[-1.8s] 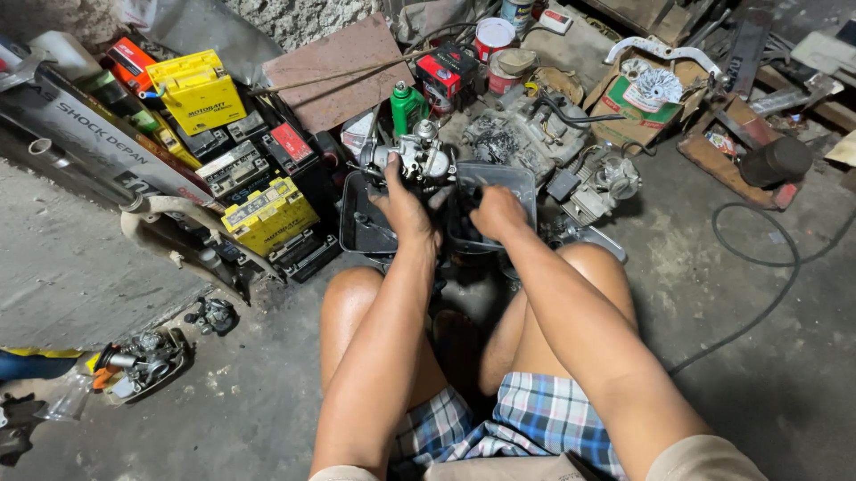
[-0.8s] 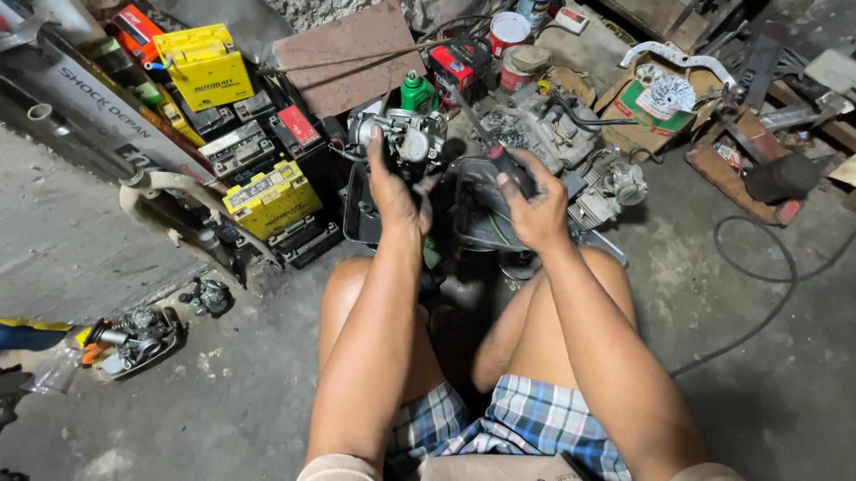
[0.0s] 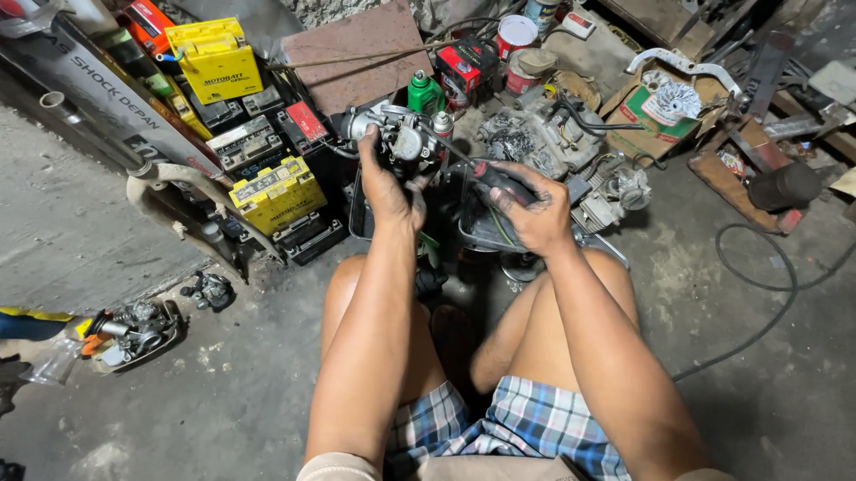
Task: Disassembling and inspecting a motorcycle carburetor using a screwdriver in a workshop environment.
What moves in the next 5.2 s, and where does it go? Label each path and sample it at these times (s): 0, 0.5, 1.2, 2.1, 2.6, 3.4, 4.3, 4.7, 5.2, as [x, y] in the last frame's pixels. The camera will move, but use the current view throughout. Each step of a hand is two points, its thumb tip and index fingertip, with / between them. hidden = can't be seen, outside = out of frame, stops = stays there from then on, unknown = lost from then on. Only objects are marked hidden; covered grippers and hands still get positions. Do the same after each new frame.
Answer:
black and red handled screwdriver: [479, 170] [482, 164] [489, 154] [490, 155] [494, 154] [489, 150] [482, 156] [482, 154] [484, 148]
left hand: [376, 119]/[392, 128] [375, 120]/[388, 131] [374, 110]/[378, 130] [384, 113]/[357, 146] [396, 111]/[377, 137] [384, 114]/[370, 137] [380, 113]/[360, 136] [382, 113]/[363, 132] [381, 108]/[341, 130]
right hand: [493, 191]/[494, 171] [496, 188]/[499, 166] [505, 183]/[507, 150] [504, 184]/[507, 151] [509, 179]/[514, 150] [501, 174]/[507, 148] [497, 178]/[500, 153] [496, 176]/[500, 151] [523, 153]/[518, 156]

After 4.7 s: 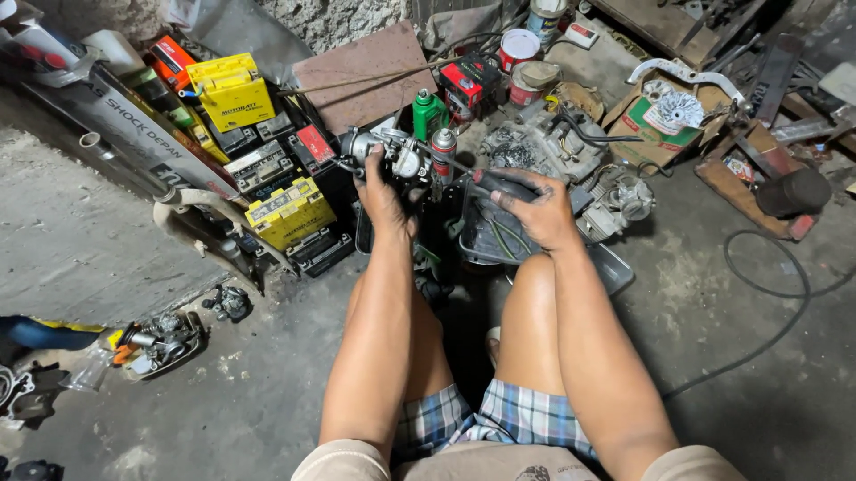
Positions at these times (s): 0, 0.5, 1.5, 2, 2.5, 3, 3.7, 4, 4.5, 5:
left hand: [380, 142]/[365, 157] [380, 137]/[345, 154] [386, 136]/[349, 154] [385, 142]/[352, 163] [387, 143]/[353, 164] stops
right hand: [490, 196]/[494, 172] [514, 175]/[510, 177] [531, 169]/[524, 164] [527, 169]/[534, 159] [535, 167]/[531, 169] [536, 170]/[536, 168] [533, 170]/[535, 165] [542, 165]/[539, 161] [522, 174]/[536, 160] [540, 164]/[535, 168]

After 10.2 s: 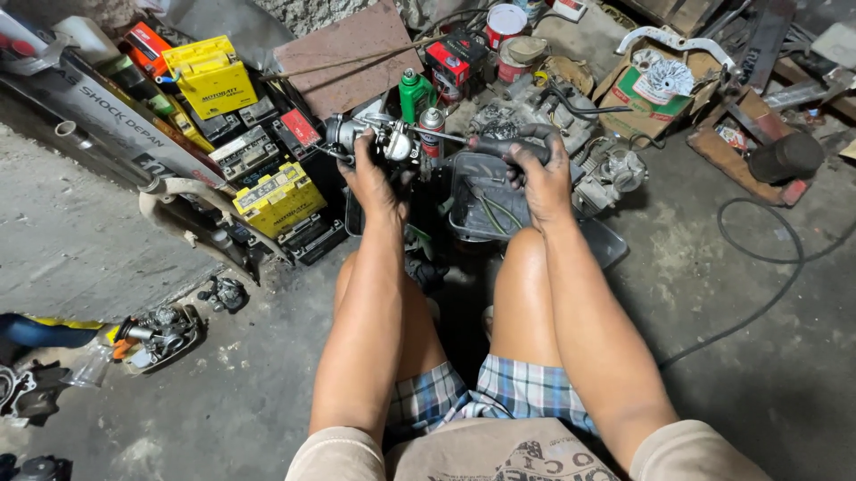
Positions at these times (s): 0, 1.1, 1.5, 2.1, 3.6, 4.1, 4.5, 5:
silver motorcycle carburetor: [374, 138] [370, 141] [372, 143] [374, 143] [387, 141] [413, 138] [421, 137] [426, 138]
black and red handled screwdriver: [473, 142] [471, 148] [468, 147] [471, 145] [484, 154] [480, 146] [486, 143] [490, 146]
left hand: [371, 125]/[341, 148] [367, 114]/[337, 138] [361, 116]/[347, 130] [367, 125]/[359, 139] [379, 117]/[375, 130] [431, 130]/[383, 141] [449, 120]/[386, 134] [448, 125]/[387, 133]
right hand: [513, 143]/[523, 134] [516, 135]/[517, 132] [508, 141]/[513, 135] [525, 137]/[520, 136] [484, 161]/[476, 165] [464, 144]/[467, 142] stops

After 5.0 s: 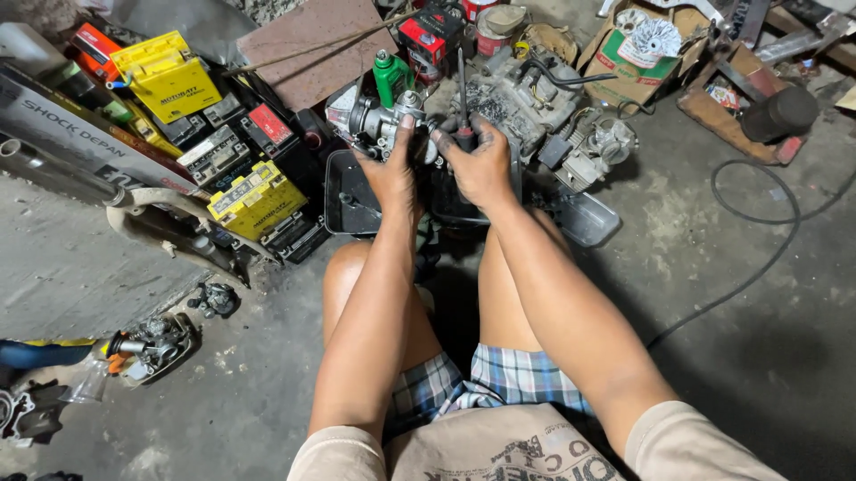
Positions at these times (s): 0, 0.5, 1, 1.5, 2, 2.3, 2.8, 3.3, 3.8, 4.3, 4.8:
silver motorcycle carburetor: [396, 127] [390, 128] [392, 138] [366, 136] [349, 136] [354, 137] [357, 136] [354, 135] [352, 134] [350, 134] [359, 135]
black and red handled screwdriver: [465, 131] [461, 132] [461, 130] [464, 127] [444, 147] [440, 150] [443, 147] [448, 149] [451, 143] [451, 128] [458, 125]
left hand: [417, 112]/[355, 125] [408, 119]/[348, 129] [386, 103]/[370, 121] [327, 112]/[360, 121] [309, 106]/[344, 119] [321, 108]/[350, 125] [331, 105]/[353, 123] [340, 112]/[325, 136] [343, 111]/[317, 140] [342, 113]/[317, 143] [353, 101]/[322, 138]
right hand: [439, 135]/[443, 130] [433, 137]/[440, 129] [447, 131]/[442, 127] [461, 154]/[476, 112] [457, 166]/[460, 137] [450, 166]/[452, 141] [452, 164]/[454, 139] [470, 159]/[468, 144] [478, 138]/[482, 134] [485, 123]/[502, 105] [516, 103]/[509, 114]

